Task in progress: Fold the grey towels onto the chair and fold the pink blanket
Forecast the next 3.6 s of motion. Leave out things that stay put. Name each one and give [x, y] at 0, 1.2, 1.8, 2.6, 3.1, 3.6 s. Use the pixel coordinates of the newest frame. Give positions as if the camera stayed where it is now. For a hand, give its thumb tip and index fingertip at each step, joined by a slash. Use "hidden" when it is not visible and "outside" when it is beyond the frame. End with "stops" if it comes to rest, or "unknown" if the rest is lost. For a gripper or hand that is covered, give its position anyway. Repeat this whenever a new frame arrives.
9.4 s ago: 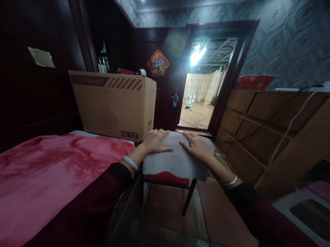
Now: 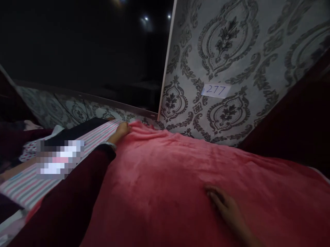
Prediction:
pink blanket: [196, 189] [201, 190] [201, 190] [217, 189] [226, 189] [226, 190]
left hand: [130, 128]/[129, 127] [150, 133]/[149, 129] [190, 155]/[188, 146] [186, 155]/[187, 145] unknown
right hand: [209, 192]/[204, 189] [211, 189]/[203, 186] [227, 188]/[218, 180] unknown

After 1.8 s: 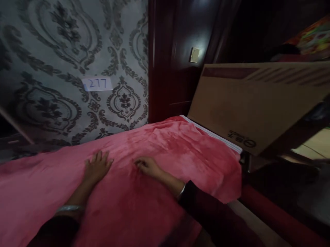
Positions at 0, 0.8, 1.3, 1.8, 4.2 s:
pink blanket: [121, 185] [139, 169] [147, 163] [148, 162] [145, 164]

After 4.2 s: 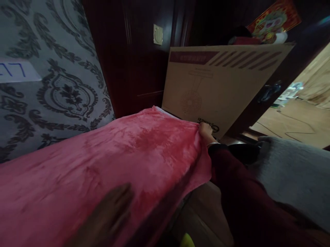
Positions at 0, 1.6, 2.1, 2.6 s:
pink blanket: [103, 175] [63, 214] [116, 198] [104, 219]

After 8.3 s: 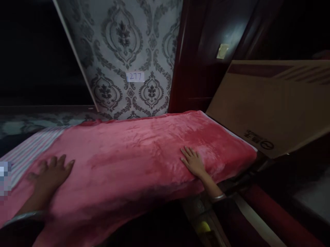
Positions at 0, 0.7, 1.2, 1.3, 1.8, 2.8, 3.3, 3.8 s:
pink blanket: [137, 159] [137, 159] [137, 159] [137, 159] [138, 180] [142, 179] [150, 174] [155, 174]
left hand: [74, 162]/[71, 154] outside outside [0, 220]/[1, 209] [12, 220]/[24, 205] outside outside outside
right hand: [181, 158]/[181, 150] [185, 164]/[182, 154] [181, 165]/[179, 159] [175, 170]/[173, 164] [163, 173]/[163, 175] [169, 153]/[170, 153] [170, 137]/[171, 137] [163, 150]/[164, 148]

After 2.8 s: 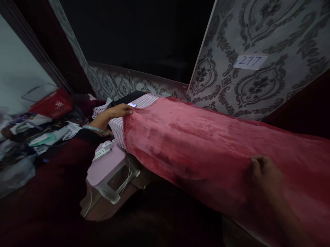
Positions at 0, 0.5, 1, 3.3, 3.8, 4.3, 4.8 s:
pink blanket: [227, 159] [238, 161] [249, 165] [231, 135] [212, 139] [208, 141] [214, 144]
left hand: [133, 113]/[135, 115] [133, 95]/[134, 98] [130, 82]/[130, 83] [148, 53]/[145, 53] [155, 88]/[154, 89] [157, 99]/[155, 98] [146, 111]/[145, 107]
right hand: [251, 159]/[251, 161] [269, 144]/[266, 145] [246, 151]/[246, 151] unknown

